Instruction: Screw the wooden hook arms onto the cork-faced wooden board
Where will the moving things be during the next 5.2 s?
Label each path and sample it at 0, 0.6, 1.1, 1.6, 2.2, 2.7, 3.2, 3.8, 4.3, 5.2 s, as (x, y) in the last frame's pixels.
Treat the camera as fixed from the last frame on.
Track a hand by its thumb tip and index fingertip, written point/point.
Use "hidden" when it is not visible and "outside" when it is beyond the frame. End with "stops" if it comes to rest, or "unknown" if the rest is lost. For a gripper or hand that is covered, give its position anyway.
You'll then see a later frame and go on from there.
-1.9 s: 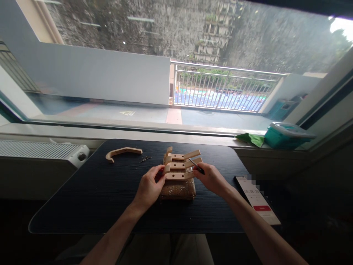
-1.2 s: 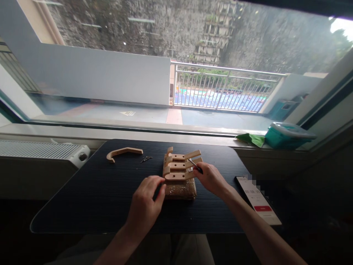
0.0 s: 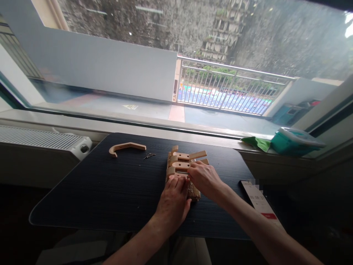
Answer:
small black-handled screwdriver: (186, 172) (189, 172) (189, 167) (189, 169) (200, 165) (200, 173) (196, 171) (195, 168) (192, 172) (195, 169)
wooden hook arm: (181, 177) (180, 177) (182, 175) (181, 176) (186, 176) (185, 177) (187, 177) (190, 177) stops
left hand: (188, 199)/(192, 179) (195, 199)/(193, 179) (196, 199)/(193, 176) (196, 199)/(194, 177) (195, 195)/(194, 177) stops
right hand: (190, 174)/(191, 178) (187, 175)/(191, 178) (190, 174)/(190, 175) (189, 173)/(191, 176) (202, 170)/(197, 170) (202, 174)/(203, 180) (201, 171)/(195, 173) (198, 172)/(197, 173) (195, 174)/(192, 172) (202, 175)/(193, 168)

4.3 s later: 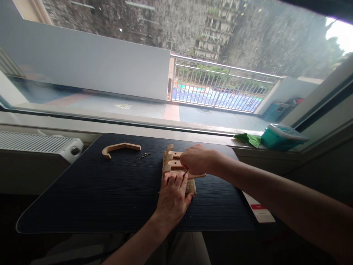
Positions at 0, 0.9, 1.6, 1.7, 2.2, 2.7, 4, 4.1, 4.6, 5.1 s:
right hand: (190, 170)/(187, 169) (196, 171)/(188, 165) (193, 168)/(187, 167) (191, 165)/(188, 166) (191, 166)/(187, 166) (191, 164)/(189, 165) (193, 163)/(189, 164) (190, 162)/(189, 163) (191, 163)/(189, 166) (191, 165)/(189, 165)

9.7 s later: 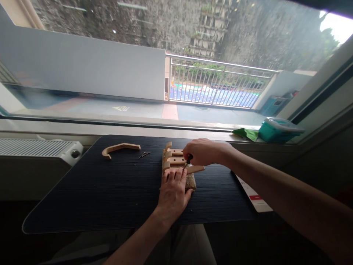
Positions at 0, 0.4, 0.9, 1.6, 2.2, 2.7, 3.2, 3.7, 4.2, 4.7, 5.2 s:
right hand: (194, 161)/(186, 162) (186, 161)/(186, 157) (193, 161)/(189, 159) (192, 158)/(188, 160) (193, 159)/(191, 160) (193, 158)/(188, 159) (193, 158)/(187, 160) (194, 160)/(188, 160) (196, 159)/(190, 159) (192, 162)/(191, 161) (193, 161)/(193, 159)

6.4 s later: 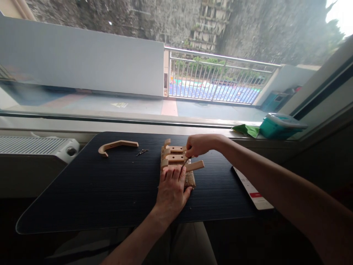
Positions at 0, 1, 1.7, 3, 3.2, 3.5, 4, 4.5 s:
small black-handled screwdriver: (187, 157) (185, 160) (186, 159) (191, 157) (193, 148) (187, 154) stops
right hand: (188, 157)/(192, 159) (188, 159)/(184, 158) (192, 160)/(187, 160) (194, 163)/(196, 165) (190, 152)/(187, 152) (184, 151)/(184, 152) (185, 149)/(188, 152) (186, 151)/(188, 154)

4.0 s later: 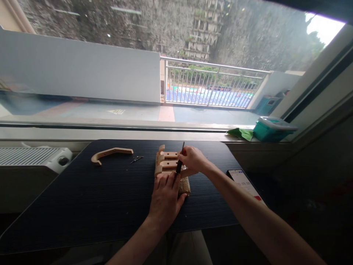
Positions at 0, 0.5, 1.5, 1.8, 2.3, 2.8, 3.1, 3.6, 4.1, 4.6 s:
small black-handled screwdriver: (180, 160) (180, 161) (181, 169) (176, 171) (177, 168) (176, 169) (177, 166) (177, 166) (178, 166) (178, 163)
right hand: (178, 155)/(181, 158) (179, 157)/(181, 160) (182, 171)/(182, 174) (179, 171)/(178, 171) (184, 173)/(175, 167) (174, 166)/(173, 161) (180, 165)/(178, 165) (181, 164)/(179, 166) (183, 166)/(178, 166) (181, 168)/(174, 164)

